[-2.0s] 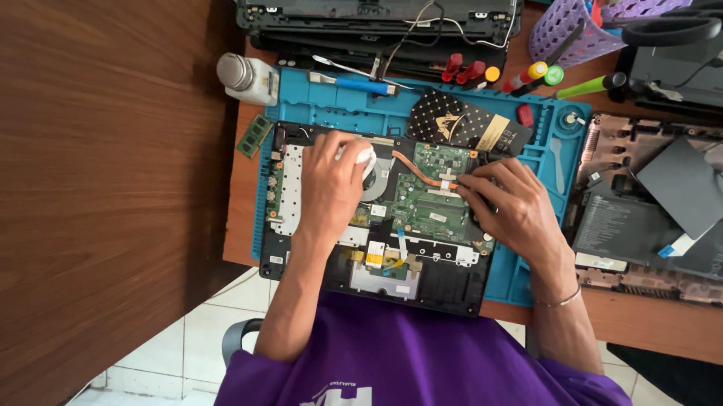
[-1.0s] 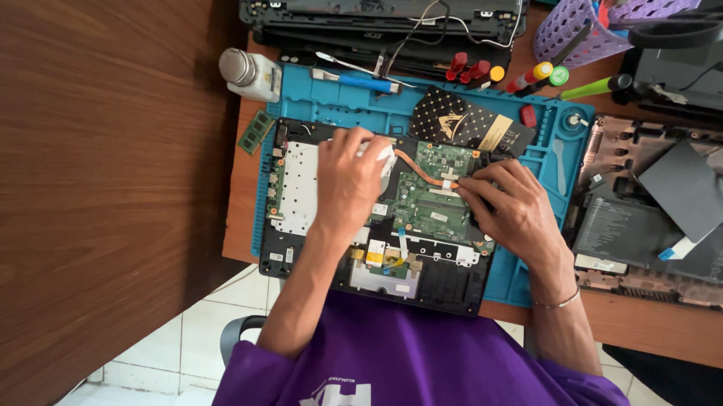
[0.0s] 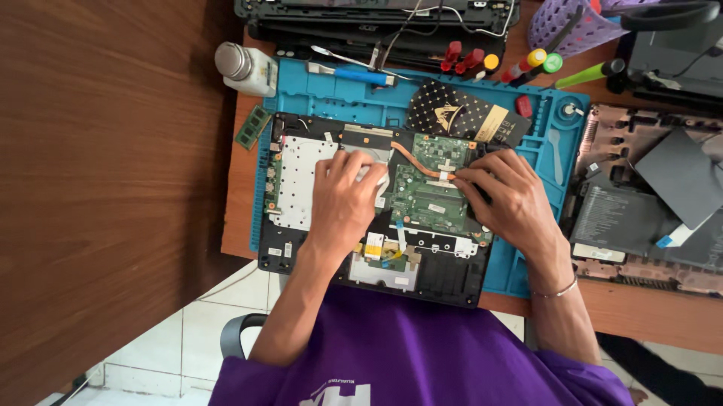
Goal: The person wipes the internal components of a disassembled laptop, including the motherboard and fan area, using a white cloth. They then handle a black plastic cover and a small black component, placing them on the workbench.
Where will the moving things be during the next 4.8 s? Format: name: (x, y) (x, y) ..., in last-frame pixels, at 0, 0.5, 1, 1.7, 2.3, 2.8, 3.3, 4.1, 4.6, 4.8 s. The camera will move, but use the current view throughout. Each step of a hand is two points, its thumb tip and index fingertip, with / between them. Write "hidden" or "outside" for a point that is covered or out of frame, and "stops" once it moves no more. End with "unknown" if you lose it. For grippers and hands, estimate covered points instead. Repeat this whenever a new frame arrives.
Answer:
white cloth: (375, 175) (385, 169) (396, 162) (383, 177) (386, 100) (380, 87) stops
open laptop chassis with motherboard: (378, 209) (378, 209) (378, 209) (378, 209) (378, 209) (370, 210) (369, 209) (382, 192) stops
left hand: (376, 182)/(384, 172) (386, 185)/(389, 173) (387, 163)/(398, 143) (386, 182)/(390, 167) (381, 128)/(393, 98) (273, 186)/(260, 165) (277, 189)/(264, 164) (361, 168)/(358, 168) (456, 188)/(461, 181) (495, 195)/(501, 189)
right hand: (459, 182)/(461, 175) (460, 183)/(462, 175) (459, 183)/(461, 174) (459, 185)/(459, 177) (490, 176)/(500, 149) (483, 208)/(496, 178) (484, 208)/(497, 181) (535, 210)/(554, 186) (586, 218)/(607, 199) (618, 220)/(642, 202)

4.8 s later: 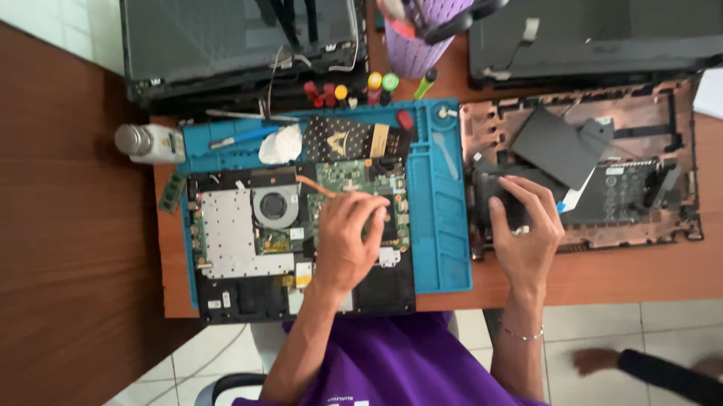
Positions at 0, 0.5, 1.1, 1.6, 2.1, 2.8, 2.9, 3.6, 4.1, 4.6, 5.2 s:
flat black plastic cover: (558, 148) (558, 148) (558, 148) (558, 148) (554, 142) (531, 171) (525, 179) (516, 197) stops
long black speaker module: (664, 186) (664, 186) (658, 172) (643, 107) (607, 105) (597, 104) (596, 106) (588, 108) (594, 105) (597, 104) (566, 118)
left hand: (382, 211)/(384, 204) (459, 201)/(461, 177) (480, 171)/(471, 138) (510, 149)/(510, 120) (533, 141)/(535, 110) (512, 168)/(510, 151) (506, 176)/(504, 162) (474, 159)/(466, 142) (480, 147)/(471, 144) (472, 136)/(466, 133) (464, 145)/(459, 143)
right hand: (496, 200)/(505, 181) (592, 179)/(610, 158) (656, 182)/(696, 159) (656, 121)/(678, 84) (622, 117)/(640, 85) (614, 108)/(628, 76) (613, 109)/(627, 75) (605, 121)/(616, 91) (612, 118)/(623, 87) (613, 121)/(624, 88) (585, 132)/(592, 94)

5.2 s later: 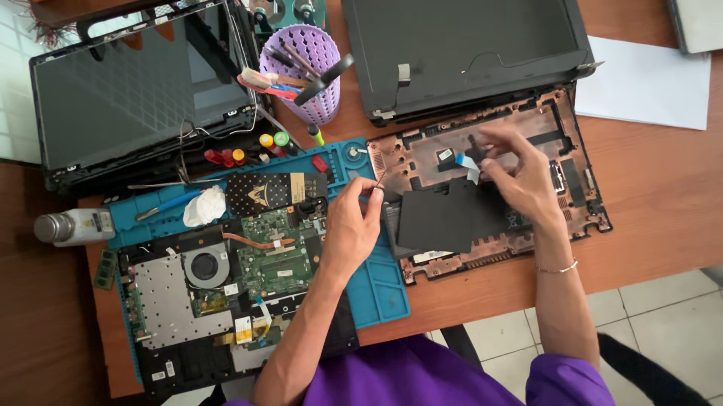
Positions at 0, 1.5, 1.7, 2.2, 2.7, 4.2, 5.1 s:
open laptop chassis with motherboard: (234, 293) (234, 293) (234, 293) (234, 293) (234, 293) (234, 293) (254, 303)
long black speaker module: (478, 150) (384, 217) (322, 255) (200, 321) (160, 349) (117, 381) (136, 362)
short black speaker module: hidden (282, 255) (252, 274) (184, 320) (119, 361) (68, 397) (47, 392)
left hand: (381, 190)/(377, 188) (286, 227)/(294, 221) (265, 240)/(274, 233) (220, 269)/(235, 259) (179, 299)/(196, 298) (171, 330)/(170, 321) (149, 336)/(141, 330)
right hand: (486, 163)/(482, 131) (449, 199)/(446, 160) (424, 217)/(423, 174) (363, 242)/(362, 203) (336, 259)/(336, 245) (326, 283)/(326, 263) (345, 279)/(352, 242)

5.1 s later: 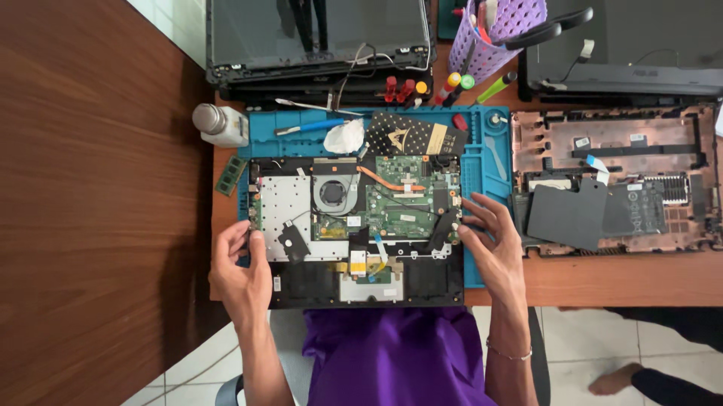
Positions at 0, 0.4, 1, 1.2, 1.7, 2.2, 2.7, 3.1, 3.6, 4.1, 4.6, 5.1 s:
open laptop chassis with motherboard: (356, 230) (366, 229) (377, 211) (376, 208) (375, 215) stops
long black speaker module: (442, 229) (442, 229) (442, 229) (442, 229) (442, 229) (475, 235) (477, 263) (481, 256) (497, 252) (497, 257) (465, 254) (454, 249)
short black speaker module: (294, 242) (294, 242) (294, 242) (294, 242) (294, 242) (326, 245) (320, 276) (295, 286) (250, 293) (253, 297) (262, 315) (235, 337)
left hand: (256, 232)/(246, 225) (268, 231)/(260, 225) (279, 214)/(272, 207) (279, 212)/(272, 205) (306, 217)/(286, 199) (327, 234)/(303, 213) (309, 237)/(300, 226) (286, 240)/(279, 228) (243, 245)/(242, 235) (242, 246)/(239, 239) (265, 250)/(264, 236) (257, 257)/(256, 247)
right hand: (460, 230)/(474, 196) (467, 225)/(482, 193) (480, 215)/(496, 185) (478, 211)/(495, 180) (457, 215)/(481, 173) (445, 235)/(477, 187) (462, 230)/(485, 205) (476, 231)/(497, 209) (506, 225)/(517, 209) (511, 224)/(515, 212) (482, 224)/(488, 209) (470, 224)/(482, 207)

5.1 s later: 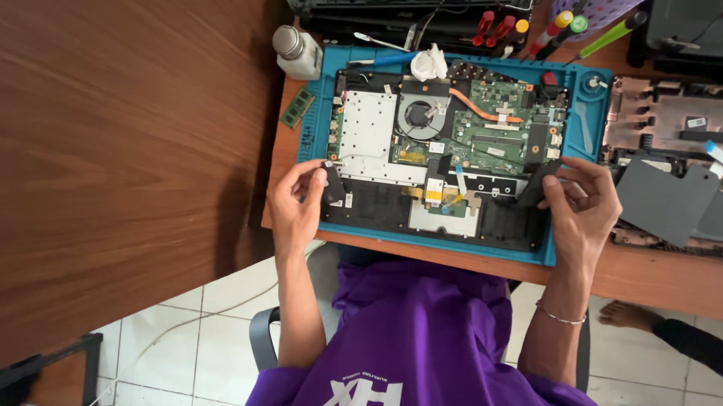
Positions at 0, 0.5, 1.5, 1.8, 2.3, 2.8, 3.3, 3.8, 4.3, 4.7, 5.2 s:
long black speaker module: (537, 185) (524, 183) (523, 167) (523, 167) (527, 168) (531, 170) (551, 171) (576, 221) (533, 183) (498, 167) (460, 156)
short black speaker module: (332, 184) (335, 186) (327, 194) (329, 197) (334, 195) (348, 180) (357, 164) (403, 142) (445, 150) (437, 134) (435, 129)
left hand: (323, 171)/(323, 163) (326, 176)/(329, 164) (334, 184)/(332, 172) (327, 204)/(324, 178) (331, 199)/(329, 184) (345, 177)/(348, 160) (353, 161)/(356, 145) (395, 134)/(408, 121) (444, 144)/(445, 135) (425, 136)/(431, 121) (437, 165)/(438, 148)
right hand: (548, 176)/(566, 160) (537, 177)/(553, 160) (439, 154)/(443, 142) (444, 151)/(443, 143) (460, 153)/(458, 143) (516, 181)/(533, 148) (538, 179)/(546, 160) (592, 223)/(604, 207) (548, 191)/(560, 170) (514, 171)/(527, 150) (470, 170)/(479, 142)

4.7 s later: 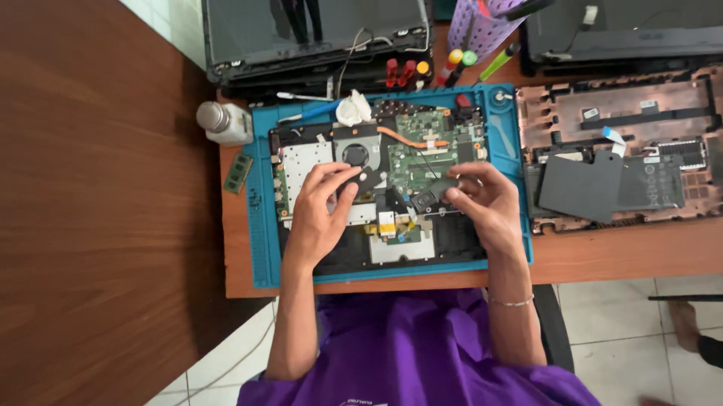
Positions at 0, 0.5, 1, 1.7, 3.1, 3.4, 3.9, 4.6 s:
long black speaker module: (433, 195) (391, 198) (319, 238) (272, 263) (300, 163) (306, 147) (293, 128) (297, 185)
short black speaker module: (366, 180) (362, 178) (360, 175) (388, 166) (510, 194) (494, 198) (492, 191) (497, 186)
left hand: (355, 186)/(358, 169) (372, 212)/(370, 195) (333, 241)/(335, 232) (280, 268)/(284, 259) (286, 170)/(267, 150) (288, 150)/(276, 140) (282, 139)/(272, 135) (270, 158)/(271, 149)
right hand: (449, 193)/(455, 171) (408, 203)/(409, 175) (373, 155)/(362, 137) (405, 169)/(407, 154) (497, 197)/(517, 188) (486, 204)/(504, 188) (485, 196)/(504, 182) (499, 189)/(513, 179)

